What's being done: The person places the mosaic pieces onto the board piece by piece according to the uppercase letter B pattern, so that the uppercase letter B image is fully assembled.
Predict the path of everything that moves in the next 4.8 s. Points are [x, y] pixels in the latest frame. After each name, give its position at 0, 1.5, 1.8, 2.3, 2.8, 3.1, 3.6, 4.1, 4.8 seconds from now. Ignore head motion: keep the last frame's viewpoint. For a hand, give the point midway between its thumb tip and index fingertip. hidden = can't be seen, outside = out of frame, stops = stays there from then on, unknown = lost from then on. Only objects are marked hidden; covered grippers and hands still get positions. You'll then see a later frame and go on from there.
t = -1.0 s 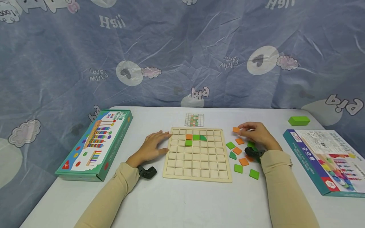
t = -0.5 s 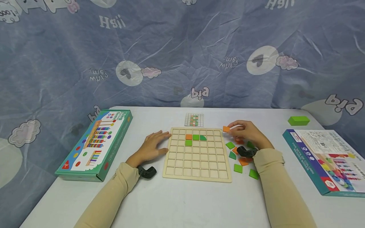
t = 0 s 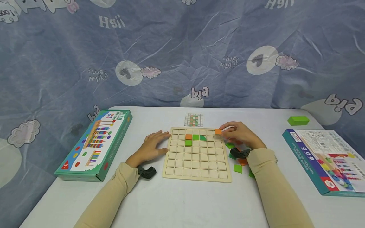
orange square tile: [218, 132] [204, 142] stops
right hand: [225, 132] [210, 143] [210, 144] [209, 142] [217, 133] [226, 132] [243, 133] [246, 138] [246, 141]

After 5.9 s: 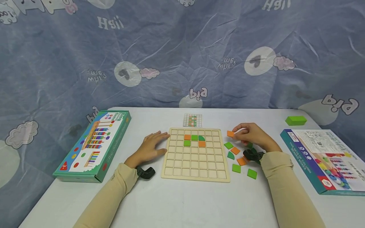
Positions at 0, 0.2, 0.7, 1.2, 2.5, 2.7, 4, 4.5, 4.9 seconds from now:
orange square tile: [230, 134] [227, 133] [217, 133] [206, 136] [189, 141] [188, 144] [187, 149] stops
right hand: [237, 135] [234, 134] [224, 134] [213, 136] [195, 143] [195, 144] [194, 150] [198, 147] [211, 139]

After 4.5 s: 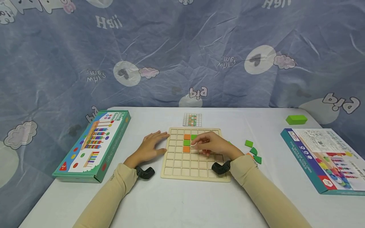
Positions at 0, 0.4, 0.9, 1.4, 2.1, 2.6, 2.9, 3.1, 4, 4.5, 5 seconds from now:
light green square tile: [228, 145] [228, 145] [228, 145] [228, 145] [229, 142] [229, 142] [228, 141] [227, 140] [209, 132] [200, 136] [194, 141]
right hand: [198, 146] [210, 138] [226, 135] [232, 140] [235, 139] [235, 142] [235, 142] [234, 141] [216, 134] [208, 136] [202, 142]

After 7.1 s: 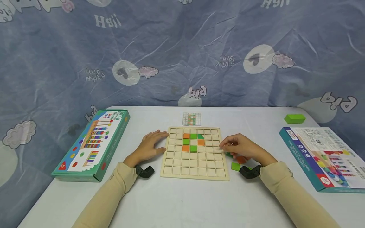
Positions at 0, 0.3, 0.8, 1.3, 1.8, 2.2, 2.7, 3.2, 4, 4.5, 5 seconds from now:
dark green quarter-circle tile: [229, 154] [229, 154] [229, 153] [231, 154] [226, 150] [219, 145] [211, 146] [205, 146] [201, 148] stops
right hand: [225, 148] [231, 152] [233, 155] [235, 154] [231, 147] [225, 143] [217, 144] [211, 144] [206, 146] stops

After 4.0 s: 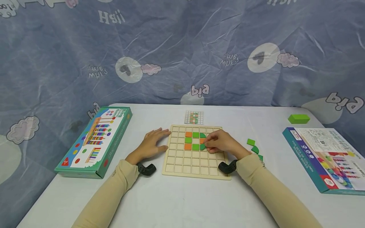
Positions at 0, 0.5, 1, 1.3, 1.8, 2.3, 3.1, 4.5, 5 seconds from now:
light green square tile: [251, 142] [251, 142] [251, 142] [251, 142] [251, 142] [251, 142] [251, 142] [239, 133] [230, 131]
right hand: [208, 145] [208, 146] [209, 145] [215, 138] [232, 129] [247, 131] [256, 141] [245, 133] [236, 132]

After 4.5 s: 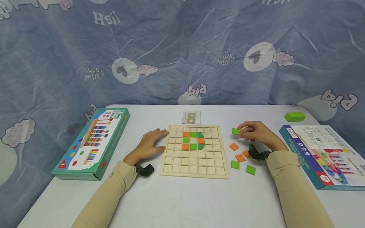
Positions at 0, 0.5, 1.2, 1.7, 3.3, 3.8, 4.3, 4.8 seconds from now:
light green square tile: [236, 132] [227, 130] [211, 131] [201, 134] [186, 151] stops
right hand: [242, 132] [233, 131] [217, 133] [208, 135] [192, 152] [192, 154] [192, 153] [200, 148]

